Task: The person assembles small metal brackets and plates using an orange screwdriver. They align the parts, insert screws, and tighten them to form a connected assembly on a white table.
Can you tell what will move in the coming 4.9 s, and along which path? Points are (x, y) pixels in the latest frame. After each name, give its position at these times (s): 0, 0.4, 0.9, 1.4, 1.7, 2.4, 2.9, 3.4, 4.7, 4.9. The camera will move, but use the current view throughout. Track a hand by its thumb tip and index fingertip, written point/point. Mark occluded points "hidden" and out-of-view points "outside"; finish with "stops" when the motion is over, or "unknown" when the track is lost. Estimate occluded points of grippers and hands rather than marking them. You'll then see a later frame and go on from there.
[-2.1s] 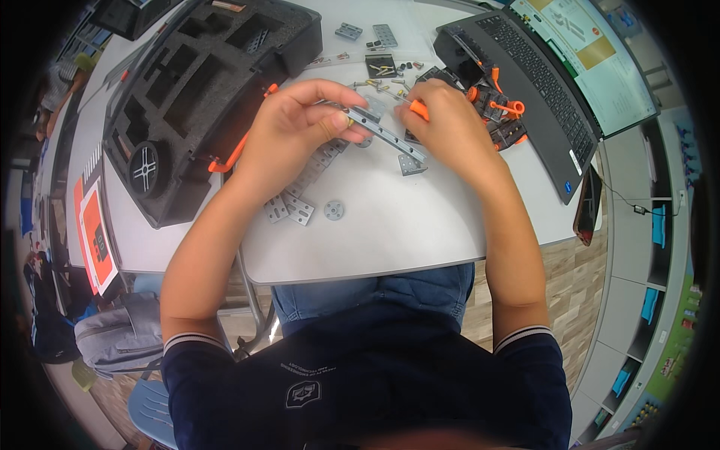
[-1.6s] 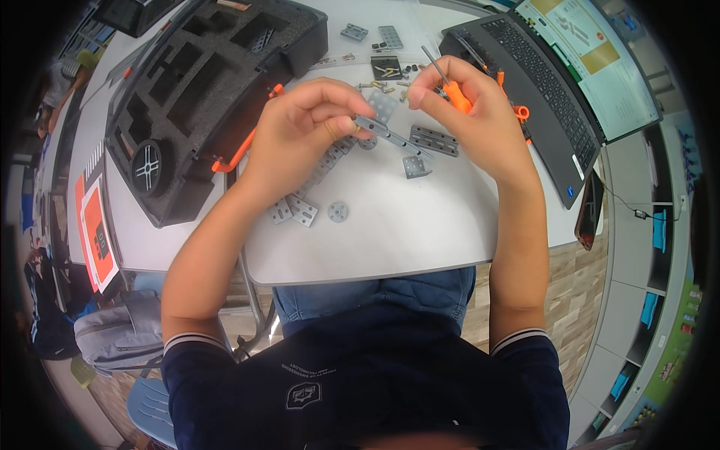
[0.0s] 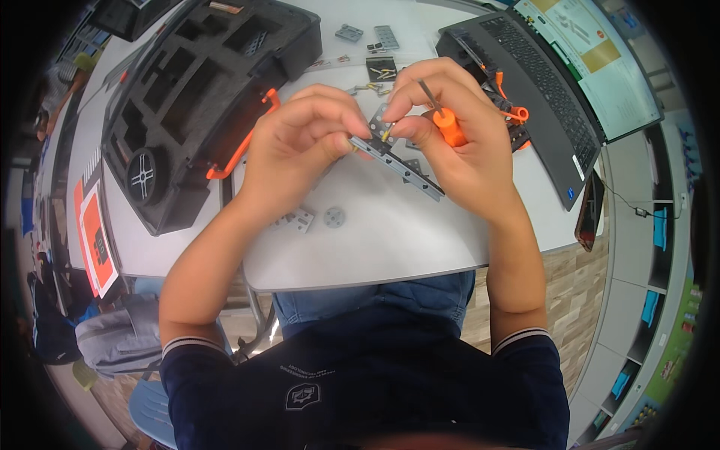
orange screwdriver: (442, 116) (430, 106) (430, 105) (439, 107) (440, 108) (428, 110) (424, 110) (422, 112) (479, 100) (480, 90)
metal bar with attached angle bracket: (391, 162) (390, 155) (389, 153) (389, 157) (389, 157) (388, 156) (381, 149) (384, 149) (373, 120) (367, 116)
small brass screw: (387, 133) (379, 125) (379, 121) (382, 126) (389, 133) (375, 115) (372, 116) hidden hidden hidden
right hand: (391, 127)/(394, 114) (384, 123)/(390, 113) (385, 121)/(390, 108) (388, 124)/(391, 106) (391, 120)/(391, 99) (384, 124)/(385, 115) (387, 118)/(389, 107) (381, 121)/(388, 115) (421, 98)/(410, 68) (420, 102)/(422, 77)

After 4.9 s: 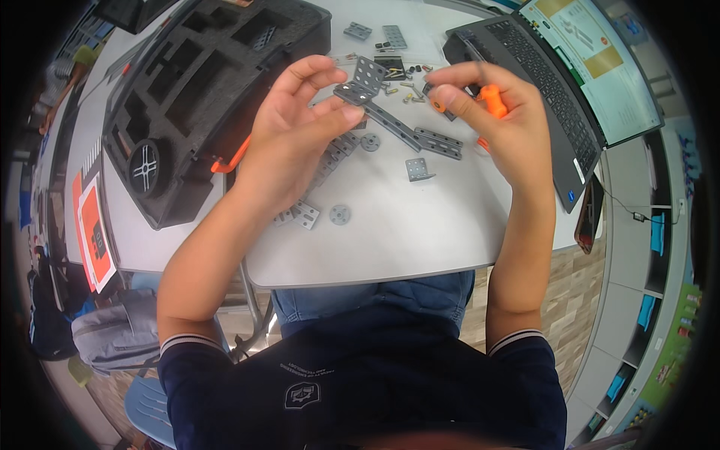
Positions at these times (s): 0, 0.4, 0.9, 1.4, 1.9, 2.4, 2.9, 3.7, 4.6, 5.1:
orange screwdriver: (488, 92) (458, 108) (450, 113) (448, 155) (430, 150) (499, 105) (451, 113) (459, 109) stops
metal bar with attached angle bracket: (377, 114) (373, 96) (367, 115) (348, 96) (358, 111) (363, 115) (376, 139) (372, 130) stops
small perforated angle bracket: (419, 170) (419, 170) (419, 170) (419, 170) (422, 184) (452, 123) (401, 133) (409, 126) stops
small brass screw: hidden (357, 89) (350, 114) (332, 100) (345, 112) (350, 114) (366, 137) (361, 128) stops
left hand: (355, 112)/(334, 60) (350, 109)/(317, 44) (377, 138)/(348, 58) (359, 113)/(321, 48) (369, 127)/(332, 51) (373, 135)/(338, 59) (381, 157)/(363, 81) (379, 151)/(357, 78) stops
right hand: (430, 101)/(432, 77) (405, 123)/(416, 99) (400, 136)/(414, 115) (431, 196)/(430, 171) (420, 181)/(426, 162) (457, 119)/(468, 110) (409, 131)/(416, 111) (417, 124)/(418, 101) stops

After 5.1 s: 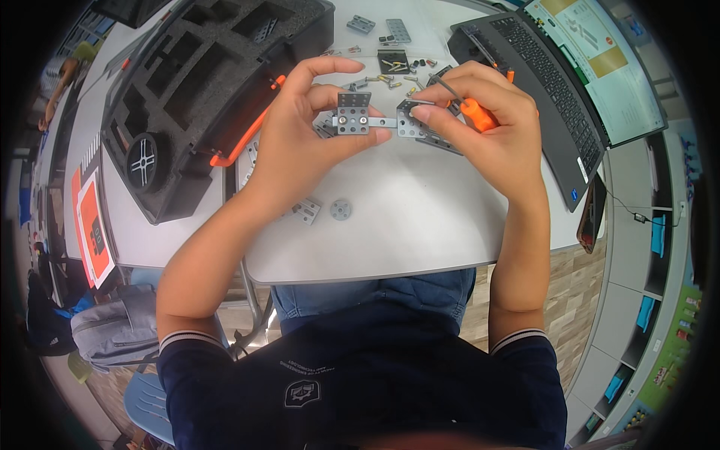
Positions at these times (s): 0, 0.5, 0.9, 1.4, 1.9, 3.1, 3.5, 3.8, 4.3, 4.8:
orange screwdriver: (466, 105) (469, 104) (467, 102) (457, 92) (467, 87) (427, 103) (431, 107) (437, 103) (453, 87) (444, 92)
metal bar with attached angle bracket: (374, 121) (374, 121) (373, 119) (368, 111) (369, 112) (354, 96) (354, 97) (351, 97) (351, 98) (361, 105)
small perforated angle bracket: (411, 119) (412, 114) (438, 196) stops
small brass screw: (363, 120) (363, 120) (360, 118) (356, 110) (357, 111) (342, 95) (340, 97) (339, 98) (339, 99) (350, 104)
left hand: (381, 143)/(358, 68) (382, 143)/(358, 68) (381, 140)/(358, 68) (379, 129)/(353, 67) (380, 133)/(353, 68) (363, 113)/(337, 52) (366, 113)/(336, 57) (364, 114)/(334, 57) (362, 116)/(335, 58) (368, 120)/(345, 56)
right hand: (425, 115)/(424, 97) (422, 122)/(424, 93) (421, 113)/(426, 94) (432, 92)/(438, 91) (441, 91)/(448, 90) (418, 107)/(424, 101) (416, 107)/(424, 105) (422, 100)/(429, 101) (419, 82)/(411, 93) (404, 100)/(398, 102)

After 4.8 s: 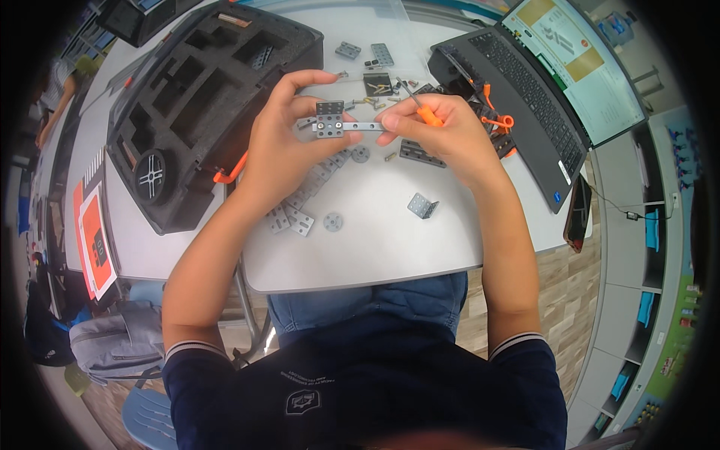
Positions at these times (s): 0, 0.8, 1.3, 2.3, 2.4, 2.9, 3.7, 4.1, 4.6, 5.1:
orange screwdriver: (423, 110) (456, 92) (456, 92) (449, 93) (449, 92) (449, 94) (449, 91) (450, 91) (458, 85) (464, 84)
metal bar with attached angle bracket: (349, 126) (383, 93) (382, 93) (376, 99) (376, 98) (374, 97) (374, 95) (375, 95) (384, 87) (386, 81)
slotted gray metal plate: hidden hidden hidden hidden hidden hidden hidden (292, 180) (293, 120) (336, 160)
left hand: (355, 139)/(333, 81) (321, 83)/(315, 55) (241, 185)/(247, 167) (295, 238)/(274, 178) (298, 238)/(276, 180) (309, 233)/(260, 168) (305, 197)/(251, 133) (317, 198)/(227, 120) (264, 138)/(294, 90) (335, 167)/(318, 109)
right hand: (387, 119)/(382, 121) (418, 91)/(412, 94) (419, 90)/(409, 89) (414, 92)/(405, 93) (414, 92)/(405, 92) (414, 90)/(406, 93) (413, 88)/(405, 91) (413, 88)/(403, 91) (424, 84)/(416, 87) (427, 79)/(417, 81)

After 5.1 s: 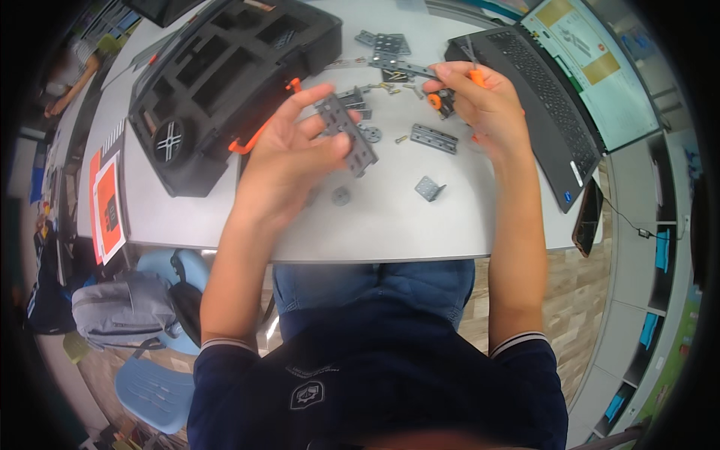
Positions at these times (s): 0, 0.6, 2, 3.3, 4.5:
orange screwdriver: (476, 73) (474, 73) (474, 74) (479, 88) (467, 94)
metal bar with attached angle bracket: (401, 66) (399, 67) (400, 68) (406, 118) (400, 123)
slotted gray metal plate: (347, 135) (366, 143) (367, 128) (355, 133) (352, 135)
left hand: (344, 139)/(334, 88) (358, 145)/(358, 123) (389, 150)/(394, 128) (382, 149)/(360, 134) (383, 150)/(366, 137)
right hand: (440, 66)/(431, 69) (439, 66)/(430, 72) (439, 68)/(431, 72) (447, 98)/(437, 104) (437, 104)/(430, 108)

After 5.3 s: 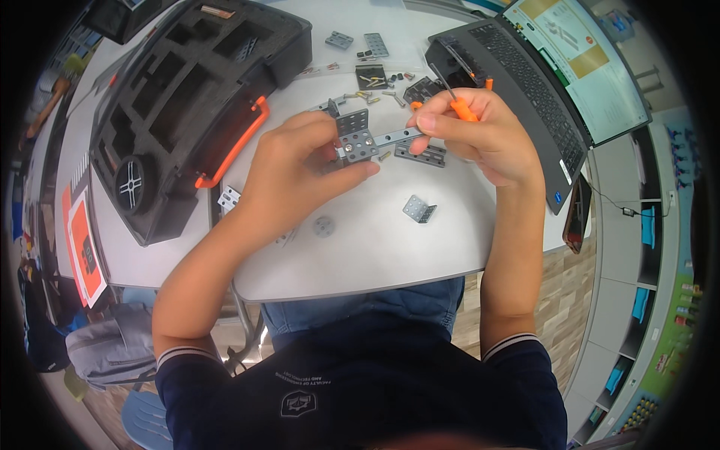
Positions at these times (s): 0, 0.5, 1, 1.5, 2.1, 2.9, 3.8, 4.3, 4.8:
orange screwdriver: (458, 105) (458, 104) (459, 103) (461, 104) (466, 102) (474, 92) (447, 107) (453, 102) (466, 89)
metal bar with attached angle bracket: (378, 142) (378, 141) (380, 140) (380, 141) (383, 137) (391, 108) (378, 147) (381, 132) (392, 103)
slotted gray metal plate: (331, 164) (330, 164) (331, 165) (330, 166) (329, 164) (318, 151) (289, 133) (280, 126) (302, 147)
left hand: (367, 172)/(323, 160) (367, 173)/(323, 161) (368, 175)/(327, 159) (366, 174)/(325, 164) (368, 174)/(331, 164) (344, 121)/(349, 120) (349, 129)/(329, 103) (332, 121)/(328, 106) (337, 118)/(340, 104)
right hand: (421, 120)/(409, 121) (423, 119)/(410, 121) (423, 120)/(413, 121) (425, 118)/(412, 120) (429, 116)/(416, 117) (436, 93)/(423, 97) (413, 123)/(410, 128) (422, 113)/(414, 117) (435, 91)/(423, 97)

